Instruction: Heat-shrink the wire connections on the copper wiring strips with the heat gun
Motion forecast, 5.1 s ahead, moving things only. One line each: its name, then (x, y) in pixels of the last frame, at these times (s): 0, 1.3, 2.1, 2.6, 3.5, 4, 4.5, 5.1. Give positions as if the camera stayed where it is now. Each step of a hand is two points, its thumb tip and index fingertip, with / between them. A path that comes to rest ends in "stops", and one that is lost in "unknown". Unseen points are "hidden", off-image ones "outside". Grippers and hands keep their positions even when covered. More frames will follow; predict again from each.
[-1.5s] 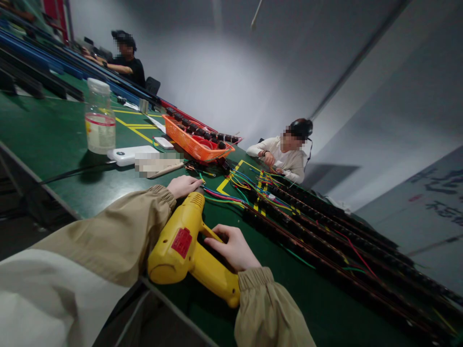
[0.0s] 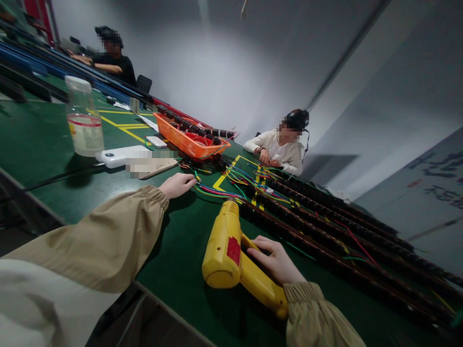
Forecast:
yellow heat gun: (231, 256) (195, 259) (194, 256) (220, 257) (235, 255) (236, 255) (222, 254) (186, 251)
right hand: (246, 248)/(242, 250) (213, 249)/(214, 248) (215, 247)/(216, 247) (236, 248)/(237, 249) (252, 249)/(261, 251) (251, 250)/(268, 256) (240, 248)/(256, 255) (209, 240)/(225, 244)

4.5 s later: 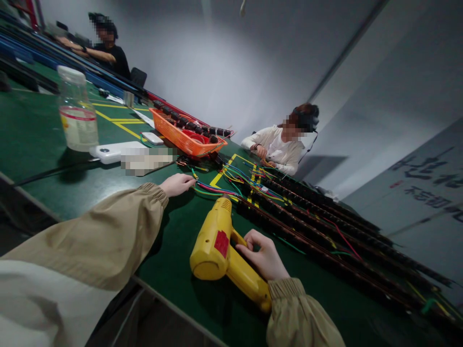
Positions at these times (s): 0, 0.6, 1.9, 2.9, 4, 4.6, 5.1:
yellow heat gun: (221, 251) (185, 248) (218, 249) (232, 248) (203, 238) (188, 239) (204, 243)
right hand: (238, 245)/(253, 251) (208, 237)/(224, 241) (236, 246)/(239, 242) (256, 252)/(251, 242) (211, 274)/(216, 218) (195, 276)/(204, 217) (212, 280)/(219, 222)

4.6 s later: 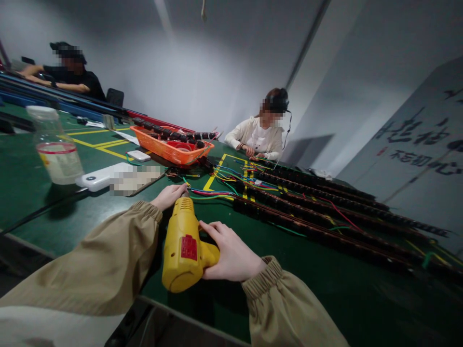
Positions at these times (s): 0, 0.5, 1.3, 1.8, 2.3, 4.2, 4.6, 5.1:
yellow heat gun: (186, 247) (203, 247) (231, 244) (186, 250) (175, 251) (171, 253) (175, 253) (219, 246)
right hand: (199, 281)/(199, 223) (216, 281)/(215, 224) (237, 274)/(239, 225) (197, 286)/(202, 225) (185, 290)/(192, 226) (183, 291)/(191, 228) (184, 294)/(192, 229) (225, 277)/(231, 228)

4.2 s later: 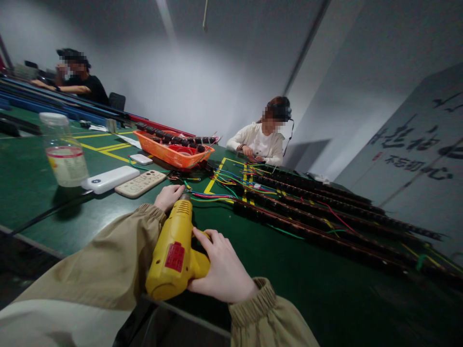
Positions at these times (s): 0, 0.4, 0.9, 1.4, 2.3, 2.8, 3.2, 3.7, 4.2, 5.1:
yellow heat gun: (174, 254) (179, 254) (221, 247) (233, 247) (169, 255) (182, 256) (210, 250) (230, 245) (207, 248) (185, 252)
left hand: (185, 187)/(183, 196) (185, 186)/(181, 197) (184, 187)/(180, 198) (186, 188)/(181, 198) (186, 187)/(181, 197) (186, 188)/(179, 198) (186, 189)/(179, 199) (186, 189)/(178, 200) (186, 186)/(179, 197) (191, 195)/(193, 194)
right hand: (186, 290)/(193, 230) (187, 293)/(195, 231) (227, 277)/(231, 231) (240, 274)/(243, 231) (183, 291)/(189, 231) (193, 295)/(197, 233) (219, 285)/(221, 232) (236, 271)/(239, 229) (217, 280)/(219, 230) (200, 287)/(200, 231)

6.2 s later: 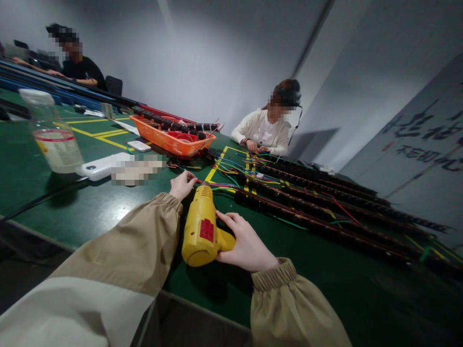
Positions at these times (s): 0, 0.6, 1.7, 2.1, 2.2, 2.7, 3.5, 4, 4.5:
yellow heat gun: (204, 228) (205, 228) (223, 230) (197, 230) (192, 230) (202, 228) (232, 232) (208, 230) (194, 232)
left hand: (196, 178)/(194, 179) (196, 177)/(197, 179) (194, 177)/(197, 178) (192, 171)/(197, 181) (191, 170)/(197, 181) (189, 174)/(196, 180) stops
right hand: (215, 257)/(215, 211) (214, 256)/(217, 211) (234, 259)/(237, 215) (208, 262)/(212, 213) (204, 261)/(209, 212) (211, 258)/(214, 213) (241, 258)/(243, 216) (218, 259)/(221, 214) (208, 260)/(208, 213)

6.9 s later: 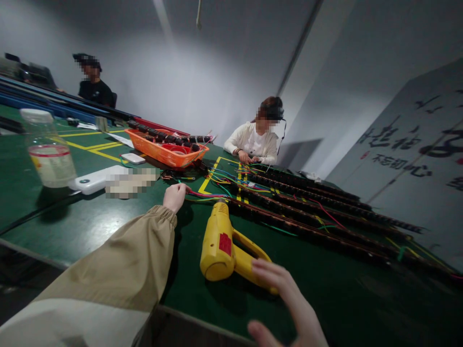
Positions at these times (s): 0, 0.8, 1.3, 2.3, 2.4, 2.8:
yellow heat gun: (226, 248) (193, 246) (197, 237) (195, 237) (195, 235) (200, 238)
right hand: (246, 300)/(253, 254) (212, 270)/(211, 229) (214, 258)/(213, 222) (209, 265)/(214, 225) (209, 265)/(213, 225) (213, 267)/(217, 226)

